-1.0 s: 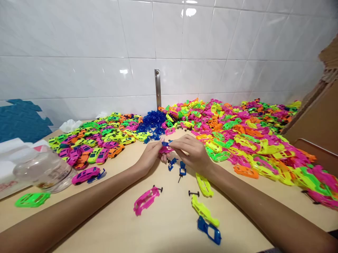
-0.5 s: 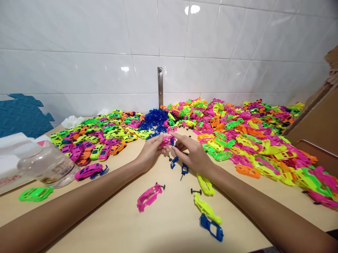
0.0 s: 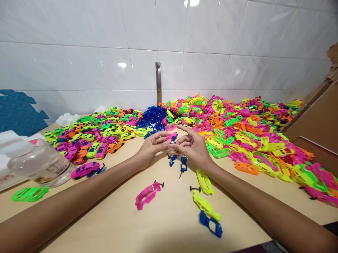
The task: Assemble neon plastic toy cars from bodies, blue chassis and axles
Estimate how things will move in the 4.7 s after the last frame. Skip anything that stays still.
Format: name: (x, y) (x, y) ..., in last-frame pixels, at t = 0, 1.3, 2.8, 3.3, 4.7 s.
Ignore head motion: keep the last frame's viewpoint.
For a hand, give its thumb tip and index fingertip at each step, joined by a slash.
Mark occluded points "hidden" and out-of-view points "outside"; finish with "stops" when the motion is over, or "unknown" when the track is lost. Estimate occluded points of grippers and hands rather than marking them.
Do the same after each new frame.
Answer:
blue plastic window insert: (174, 138) (170, 146) (172, 146) (172, 148) (174, 141)
left hand: (172, 142)/(171, 135) (174, 140)/(177, 143) (174, 141)/(176, 149) (177, 144)/(179, 146) (175, 144)/(177, 148)
right hand: (170, 146)/(175, 125) (172, 144)/(172, 140) (176, 142)/(173, 142) (176, 143)/(174, 144) (177, 137)/(175, 141)

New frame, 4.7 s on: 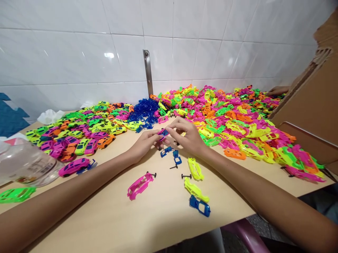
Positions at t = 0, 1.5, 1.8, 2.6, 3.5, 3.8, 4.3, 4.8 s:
pink toy car body: (163, 133) (161, 130) (159, 130) (159, 128) (154, 126) (153, 125) (155, 126) (147, 124)
blue plastic window insert: (165, 133) (161, 130) (158, 130) (159, 129) (155, 126) (153, 126) (155, 126) (148, 124)
neon yellow car chassis: hidden (185, 135) (185, 135) (183, 131) (168, 128) stops
left hand: (165, 136)/(169, 140) (164, 133)/(164, 137) (162, 133)/(163, 134) (163, 132)/(164, 131) (159, 129)/(157, 132) (157, 128)/(155, 129) (160, 129)/(159, 120) (155, 126)/(153, 120)
right hand: (167, 129)/(165, 133) (182, 116)/(181, 121) (184, 124)/(185, 126) (179, 132)/(181, 130) (176, 134)/(175, 134) (176, 136)/(174, 135) (168, 151)/(169, 150) (192, 111)/(193, 112)

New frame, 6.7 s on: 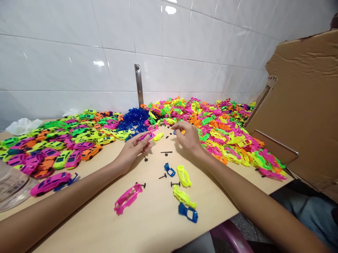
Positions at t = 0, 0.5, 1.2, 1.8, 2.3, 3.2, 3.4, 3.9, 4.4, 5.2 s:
neon green car chassis: hidden hidden hidden hidden (153, 134) (153, 140) (152, 142) (152, 143) (154, 153) (151, 144)
left hand: (151, 136)/(152, 133) (153, 137)/(154, 135) (154, 139)/(155, 136) (154, 139)/(155, 136) (155, 142)/(157, 137) (156, 146)/(157, 136) (155, 148)/(157, 136) (155, 148)/(157, 136) (154, 147)/(157, 135) (157, 149)/(161, 136)
right hand: (177, 130)/(171, 130) (176, 132)/(191, 129) (176, 134)/(189, 128) (174, 132)/(185, 123) (160, 135)/(156, 135) (158, 138)/(157, 136) (157, 139)/(155, 139) (156, 142)/(153, 141) (155, 152)/(150, 146) (155, 143)/(155, 140)

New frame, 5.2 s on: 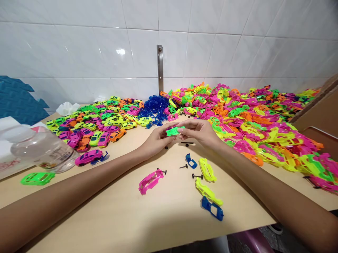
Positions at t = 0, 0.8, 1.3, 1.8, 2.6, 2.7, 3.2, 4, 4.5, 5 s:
neon green car chassis: (173, 131) (176, 131) (179, 130) (182, 132) (180, 133) (180, 133) (181, 133) (179, 129) (177, 130) (175, 134)
left hand: (178, 138)/(183, 124) (178, 137)/(182, 123) (176, 134)/(182, 122) (179, 135)/(185, 129) (180, 139)/(186, 132) (180, 139)/(186, 131) (180, 138)/(185, 131) (178, 132)/(179, 128) (177, 129)/(178, 129) (177, 127)/(177, 132)
right hand: (178, 131)/(178, 127) (178, 132)/(178, 128) (178, 132)/(180, 127) (179, 133)/(182, 128) (179, 135)/(182, 131) (179, 135)/(182, 131) (178, 134)/(181, 130) (179, 133)/(173, 124) (180, 131)/(176, 120) (179, 134)/(176, 128)

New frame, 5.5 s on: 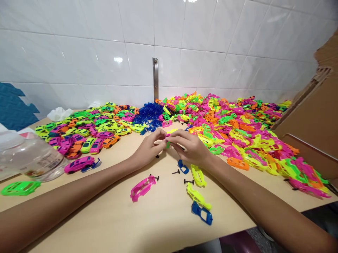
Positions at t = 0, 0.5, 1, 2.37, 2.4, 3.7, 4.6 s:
right hand: (174, 144)/(166, 143) (173, 144)/(164, 145) (170, 146)/(161, 140) (166, 152)/(156, 149) (165, 154)/(155, 152) (173, 142)/(168, 125) (171, 148)/(164, 135)

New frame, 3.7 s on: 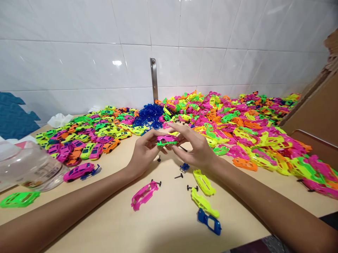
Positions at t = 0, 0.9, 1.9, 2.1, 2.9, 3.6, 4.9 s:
pink toy car body: (167, 138) (166, 145) (169, 141) (169, 141) (170, 138) (163, 138) (173, 135)
neon green car chassis: (167, 143) (163, 149) (168, 144) (168, 144) (169, 141) (165, 141) (173, 137)
left hand: (170, 143)/(168, 138) (166, 146)/(164, 146) (167, 146)/(170, 143) (166, 146)/(168, 143) (171, 144)/(172, 140) (171, 142)/(174, 137) (168, 142)/(177, 134)
right hand: (174, 145)/(168, 128) (172, 151)/(164, 138) (172, 145)/(169, 139) (171, 146)/(168, 137) (173, 142)/(170, 135) (172, 144)/(164, 139) (172, 139)/(173, 133)

